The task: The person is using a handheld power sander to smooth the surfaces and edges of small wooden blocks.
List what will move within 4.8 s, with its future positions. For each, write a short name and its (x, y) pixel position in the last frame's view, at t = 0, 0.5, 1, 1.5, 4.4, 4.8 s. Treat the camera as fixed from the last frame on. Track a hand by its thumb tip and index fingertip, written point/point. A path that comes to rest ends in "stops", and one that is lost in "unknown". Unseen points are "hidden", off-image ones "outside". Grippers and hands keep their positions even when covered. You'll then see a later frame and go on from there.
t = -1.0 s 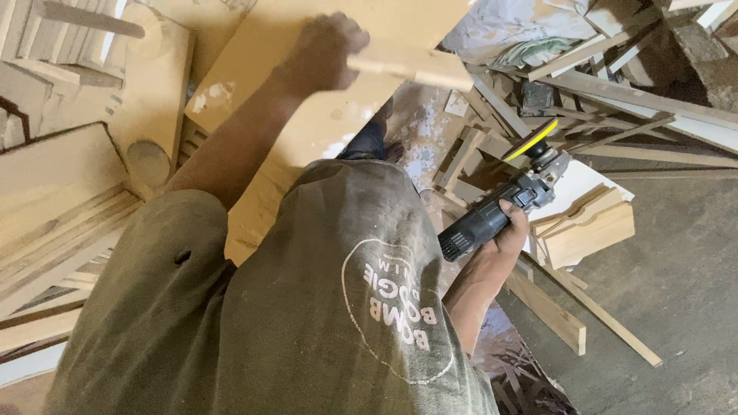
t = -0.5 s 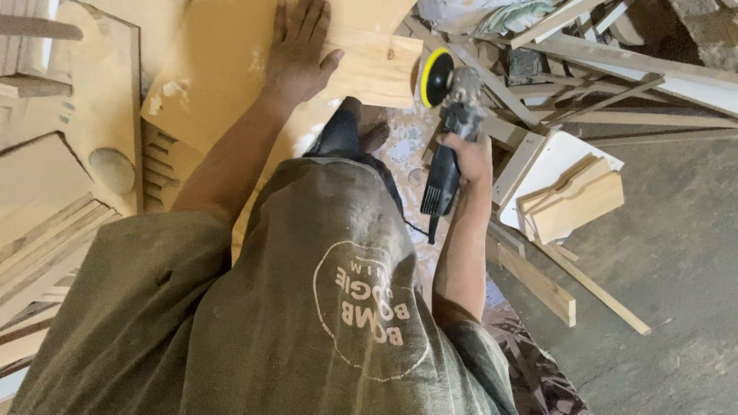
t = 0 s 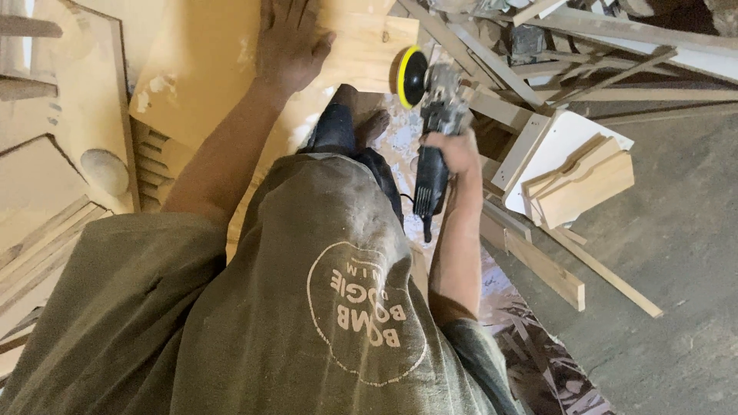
power sander with yellow disc: (439, 124) (445, 168) (391, 134) (456, 126) (451, 119) (428, 158)
small flat wooden block: (352, 52) (356, 54) (357, 48) (355, 49) (361, 56) (367, 57)
left hand: (333, 35)/outside (335, 89)/(326, 20) (323, 92)/(319, 32) (319, 93)/(317, 26) (336, 5)/outside (328, 9)/(319, 17)
right hand: (421, 143)/(434, 121) (421, 182)/(432, 174) (385, 173)/(412, 153) (430, 156)/(458, 140) (435, 133)/(443, 125) (411, 177)/(420, 166)

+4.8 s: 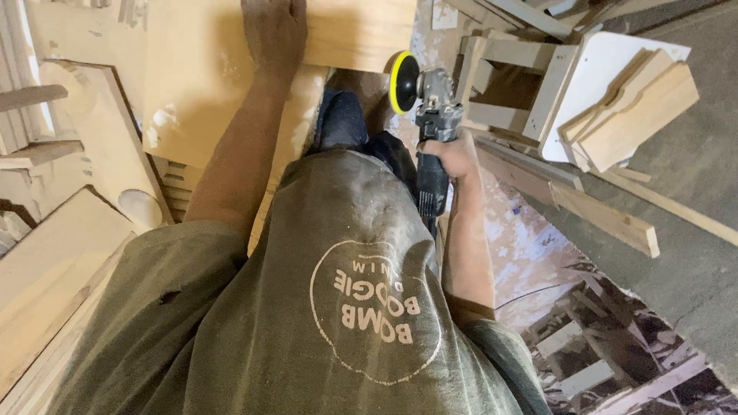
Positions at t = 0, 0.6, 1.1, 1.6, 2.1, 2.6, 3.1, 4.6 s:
power sander with yellow disc: (434, 124) (433, 100) (407, 33) (375, 85) (419, 11) (412, 23) (418, 56) (438, 99)
small flat wooden block: (346, 35) (340, 30) (329, 28) (335, 24) (329, 29) (331, 30) (340, 25) (292, 24)
left hand: outside/(288, 7) (284, 8)/(276, 5) (283, 11)/outside (288, 13)/outside (283, 11)/outside (287, 10)/outside (286, 9)/outside (244, 7)/(226, 3)
right hand: (420, 149)/(427, 135) (421, 140)/(446, 111) (406, 83)/(436, 31) (382, 125)/(400, 73) (414, 65)/(442, 22) (416, 75)/(430, 30) (413, 104)/(446, 55) (421, 131)/(442, 114)

